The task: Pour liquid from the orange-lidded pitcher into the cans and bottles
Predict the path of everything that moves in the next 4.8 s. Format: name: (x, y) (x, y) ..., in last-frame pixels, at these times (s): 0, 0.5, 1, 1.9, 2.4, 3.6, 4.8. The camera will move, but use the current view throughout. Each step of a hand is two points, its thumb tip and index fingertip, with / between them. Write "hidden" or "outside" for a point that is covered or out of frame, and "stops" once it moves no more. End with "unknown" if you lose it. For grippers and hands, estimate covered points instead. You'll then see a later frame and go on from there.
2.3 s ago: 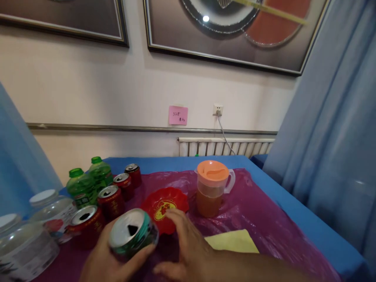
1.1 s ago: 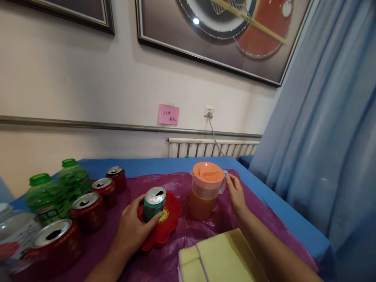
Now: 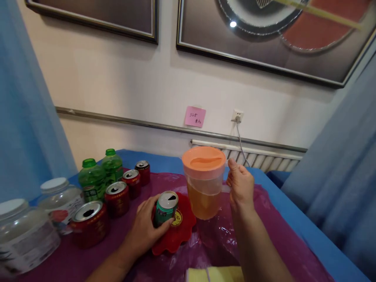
green drink can: (166, 209) (170, 215) (169, 217) (171, 218) (170, 220) (170, 221) (172, 224)
clear pitcher with orange lid: (204, 182) (217, 199) (212, 204) (211, 211) (209, 214) (211, 215) (210, 218)
left hand: (170, 217)/(165, 197) (170, 226)/(169, 201) (172, 232)/(170, 203) (172, 235)/(172, 206) (173, 237)/(173, 209) (175, 238)/(175, 211) (176, 245)/(176, 213)
right hand: (233, 160)/(236, 178) (236, 171)/(241, 185) (228, 175)/(235, 187) (221, 179)/(233, 193) (219, 181)/(229, 194) (219, 185)/(229, 196) (218, 188)/(227, 197)

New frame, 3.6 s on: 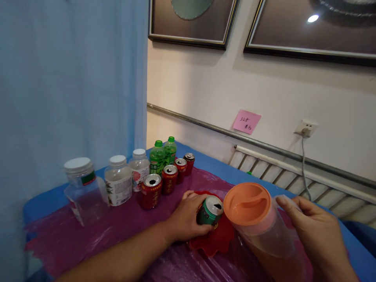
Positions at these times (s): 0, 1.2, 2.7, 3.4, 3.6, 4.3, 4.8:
left hand: (212, 231)/(216, 204) (212, 239)/(215, 207) stops

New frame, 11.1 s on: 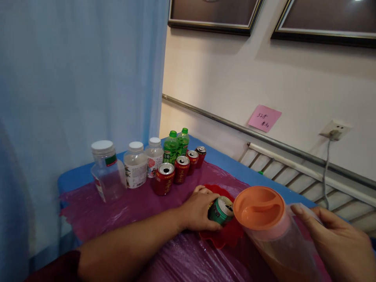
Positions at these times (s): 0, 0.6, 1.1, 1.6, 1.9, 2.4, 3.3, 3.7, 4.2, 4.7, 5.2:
right hand: (291, 206)/(297, 223) (292, 207)/(300, 228) (293, 208)/(301, 226) (292, 207)/(299, 227) (294, 208)/(300, 226) (293, 207)/(298, 222) (295, 209)/(301, 221) (297, 209)/(301, 223) (297, 210)/(301, 224) (298, 210)/(301, 224) (299, 211)/(302, 224)

